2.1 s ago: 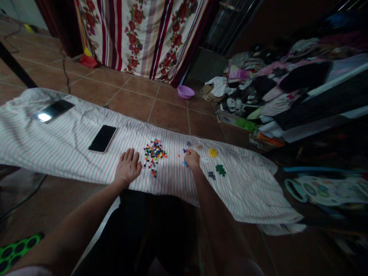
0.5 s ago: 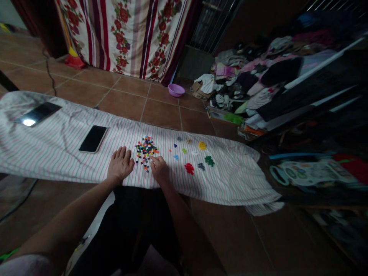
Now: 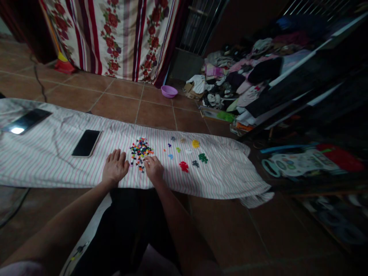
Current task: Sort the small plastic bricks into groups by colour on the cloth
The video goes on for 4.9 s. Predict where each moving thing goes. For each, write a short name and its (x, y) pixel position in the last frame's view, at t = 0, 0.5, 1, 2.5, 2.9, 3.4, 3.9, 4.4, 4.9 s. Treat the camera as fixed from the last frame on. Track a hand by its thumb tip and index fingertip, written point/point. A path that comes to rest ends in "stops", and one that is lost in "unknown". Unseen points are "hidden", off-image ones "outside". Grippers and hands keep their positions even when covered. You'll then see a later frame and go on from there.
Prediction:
dark grey brick: hidden hidden (145, 163) (146, 163) (146, 163) (146, 162) (154, 158) (184, 159) (198, 164)
right hand: (146, 161)/(145, 160) (148, 161)/(145, 160) (148, 165)/(143, 163) (148, 164)/(145, 162) (147, 164)/(144, 163) (148, 164)/(145, 162) (155, 161)/(154, 158) (186, 160)/(185, 157) (200, 163)/(198, 163)

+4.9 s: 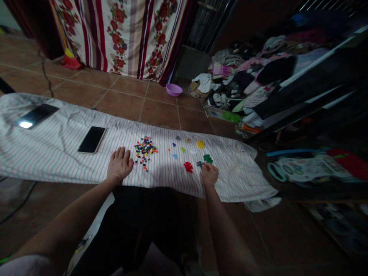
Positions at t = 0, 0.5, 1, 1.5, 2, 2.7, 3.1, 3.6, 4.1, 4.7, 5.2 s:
right hand: (205, 165)/(202, 164) (203, 165)/(201, 163) (205, 165)/(202, 163) (183, 158)/(180, 155) (155, 160)/(152, 156) (150, 161)/(148, 158) (150, 160)/(149, 159) (150, 160)/(148, 159) (151, 161)/(148, 161) (153, 161)/(150, 160) (154, 161)/(152, 159)

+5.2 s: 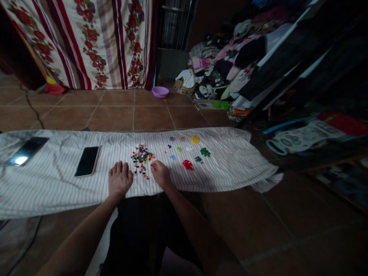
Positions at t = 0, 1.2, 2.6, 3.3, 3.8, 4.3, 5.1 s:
small brown brick: (152, 164) (166, 145) (167, 135) (187, 135) (182, 143) (183, 145) hidden
right hand: (152, 167)/(150, 166) (167, 145)/(164, 144) (168, 136)/(167, 135) (187, 137)/(185, 136) (185, 145)/(182, 145) (184, 146)/(182, 146) (179, 148)/(177, 146)

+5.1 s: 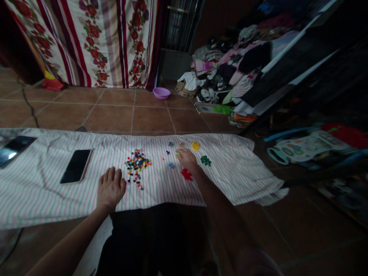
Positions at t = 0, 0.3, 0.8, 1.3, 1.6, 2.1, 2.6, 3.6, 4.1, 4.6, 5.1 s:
right hand: (178, 155)/(176, 152) (176, 158)/(173, 156) (176, 158)/(174, 159) (182, 161)/(179, 157) (181, 162)/(177, 158) (177, 160)/(174, 156) (176, 160)/(174, 156) (193, 153)/(189, 151) (179, 160)/(175, 159) (152, 173)/(148, 174) (137, 180)/(132, 181)

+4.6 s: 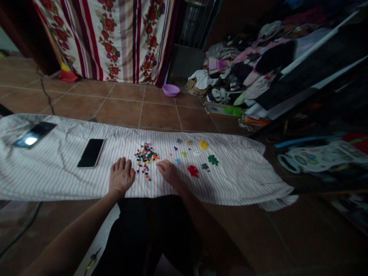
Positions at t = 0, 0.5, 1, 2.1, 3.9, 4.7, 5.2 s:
small brown brick: hidden hidden (143, 168) (181, 154) (188, 148) stops
right hand: (159, 167)/(156, 167) (146, 171)/(141, 172) (142, 171)/(141, 174) (182, 155)/(178, 154) (188, 149)/(186, 148) (188, 147)/(185, 147) (156, 162)/(153, 163)

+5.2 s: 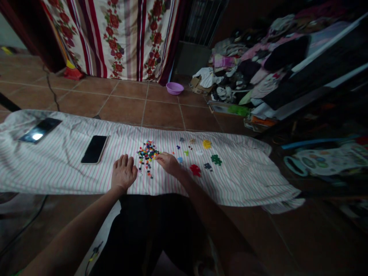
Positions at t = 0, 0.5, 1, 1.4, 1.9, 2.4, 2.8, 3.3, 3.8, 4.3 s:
small dark brown brick: hidden hidden (147, 161) (154, 159) (182, 152) (195, 147) (192, 146) stops
right hand: (158, 160)/(155, 161) (150, 163)/(145, 164) (148, 164)/(145, 166) (157, 163)/(153, 162) (184, 153)/(180, 152) (196, 149)/(194, 147) (193, 147)/(190, 146) (193, 149)/(189, 147) (192, 151)/(186, 148) (192, 150)/(188, 149)

